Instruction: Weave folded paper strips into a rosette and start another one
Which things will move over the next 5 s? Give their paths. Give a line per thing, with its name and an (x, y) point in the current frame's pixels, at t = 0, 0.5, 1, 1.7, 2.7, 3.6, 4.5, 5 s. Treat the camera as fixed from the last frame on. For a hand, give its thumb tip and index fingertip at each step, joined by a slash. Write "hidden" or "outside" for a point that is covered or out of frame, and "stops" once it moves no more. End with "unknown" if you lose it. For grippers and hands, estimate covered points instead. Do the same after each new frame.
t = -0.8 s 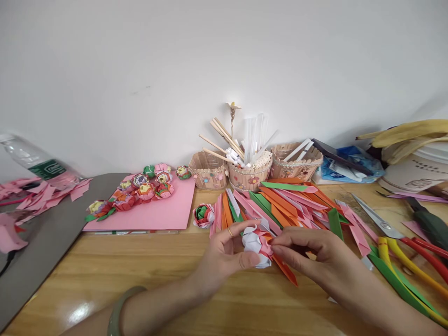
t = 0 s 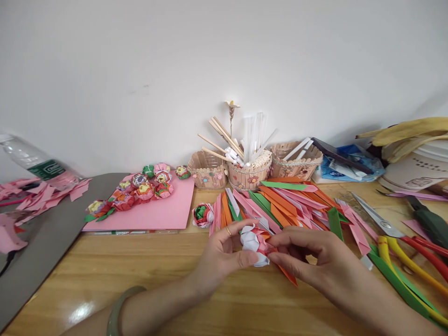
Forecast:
white, pink and orange paper rosette: (256, 245) (259, 248) (259, 250) (259, 247) (259, 246) (259, 246) (253, 234) (256, 237)
left hand: (261, 258)/(258, 221) (260, 261)/(260, 223) (262, 264)/(261, 224) (259, 261)/(260, 222) (260, 258)/(258, 224) (262, 257)/(259, 223) (254, 240)/(249, 214) (247, 237)/(251, 215)
right hand: (267, 249)/(264, 257) (271, 250)/(273, 271) (269, 252)/(276, 271) (269, 248)/(274, 270) (283, 249)/(270, 257) (274, 249)/(273, 265) (293, 260)/(264, 243) (288, 246)/(276, 247)

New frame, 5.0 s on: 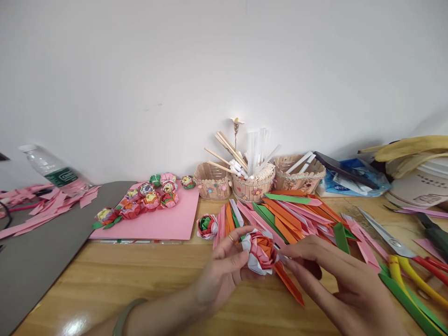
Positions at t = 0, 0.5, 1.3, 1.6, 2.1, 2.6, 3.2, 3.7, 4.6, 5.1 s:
white, pink and orange paper rosette: (260, 252) (265, 257) (264, 258) (264, 259) (263, 259) (262, 259) (265, 265) stops
left hand: (251, 251)/(255, 228) (264, 275)/(263, 231) (263, 263)/(264, 239) (264, 263)/(262, 243) (263, 263)/(262, 242) (265, 268)/(258, 241) (267, 274)/(264, 246) (265, 269)/(262, 248) (274, 285)/(267, 245) (272, 280)/(263, 240)
right hand: (292, 263)/(281, 263) (285, 269)/(280, 281) (285, 265)/(277, 275) (281, 268)/(277, 280) (269, 265)/(271, 282) (282, 266)/(271, 269) (274, 269)/(273, 290) (281, 266)/(271, 277) (274, 277)/(280, 290) (274, 269)/(279, 285)

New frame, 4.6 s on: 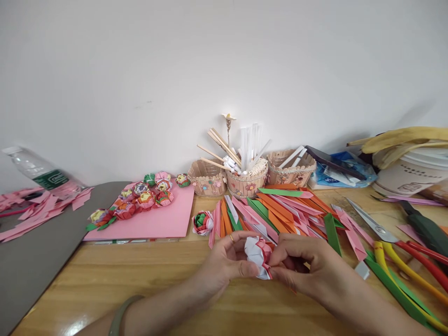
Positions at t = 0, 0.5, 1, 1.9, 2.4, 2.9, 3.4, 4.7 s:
white, pink and orange paper rosette: (260, 257) (259, 255) (256, 247) (258, 252) (256, 246) (256, 248) (255, 249) (253, 244)
left hand: (266, 273)/(260, 237) (265, 270)/(257, 232) (257, 263)/(252, 227) (261, 268)/(257, 230) (248, 248)/(253, 223) (247, 246)/(252, 231) (242, 236)/(260, 237) (258, 260)/(250, 224)
right hand: (267, 267)/(272, 278) (267, 260)/(272, 274) (283, 261)/(267, 256) (278, 259)/(272, 266) (290, 251)/(274, 254) (285, 269)/(260, 258) (280, 252)/(272, 259) (267, 255)/(268, 263)

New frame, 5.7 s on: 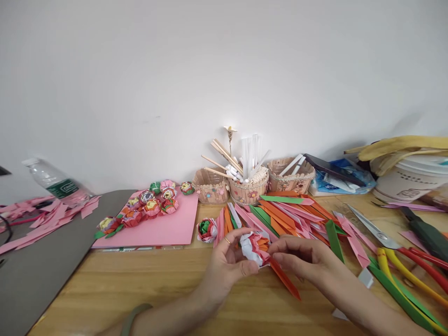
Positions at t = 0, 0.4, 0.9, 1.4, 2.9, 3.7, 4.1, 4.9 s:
left hand: (261, 265)/(252, 232) (262, 267)/(252, 232) (263, 269)/(254, 234) (264, 270)/(255, 235) (262, 269)/(251, 235) (265, 272)/(255, 237) (263, 270)/(253, 237) (265, 277)/(250, 239)
right hand: (269, 253)/(267, 264) (268, 254)/(266, 263) (268, 259)/(269, 269) (272, 258)/(268, 269) (263, 259)/(267, 268) (266, 260)/(271, 269) (267, 257)/(268, 269) (273, 262)/(263, 260)

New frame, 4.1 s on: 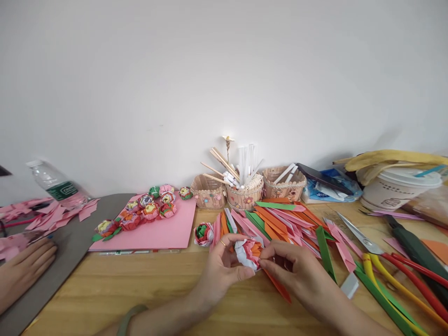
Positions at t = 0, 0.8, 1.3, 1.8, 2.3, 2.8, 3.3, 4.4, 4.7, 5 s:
left hand: (255, 271)/(247, 240) (257, 277)/(243, 242) (255, 273)/(238, 242) (255, 275)/(237, 242) (258, 279)/(241, 245) (261, 284)/(245, 253) (260, 283)/(249, 251) (258, 282)/(253, 255) (259, 284)/(252, 252) (257, 279)/(252, 251)
right hand: (260, 259)/(260, 271) (264, 263)/(255, 262) (268, 266)/(256, 256) (270, 271)/(256, 266) (269, 269)/(261, 267) (260, 263)/(258, 275) (264, 261)/(259, 273) (259, 263)/(265, 277) (261, 260)/(260, 274) (265, 262)/(259, 264)

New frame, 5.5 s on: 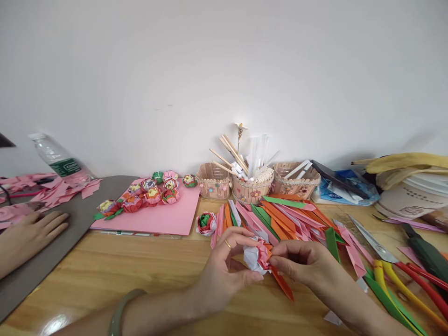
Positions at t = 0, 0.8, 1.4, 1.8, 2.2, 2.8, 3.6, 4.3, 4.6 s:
white, pink and orange paper rosette: (258, 257) (259, 259) (261, 262) (260, 259) (259, 258) (255, 252) (253, 247) (255, 255) (259, 255)
left hand: (264, 280)/(260, 248) (266, 282)/(260, 248) (266, 291)/(261, 254) (266, 287)/(260, 251) (266, 287)/(259, 250) (263, 281)/(250, 244) (261, 272)/(247, 242) (262, 280)/(253, 250) (261, 281)/(249, 228)
right hand: (267, 256)/(268, 268) (273, 255)/(274, 273) (269, 267)/(278, 279) (272, 260)/(273, 275) (272, 257)/(270, 275) (280, 259)/(273, 263) (283, 273)/(264, 262) (272, 254)/(263, 261) (271, 257)/(270, 271)

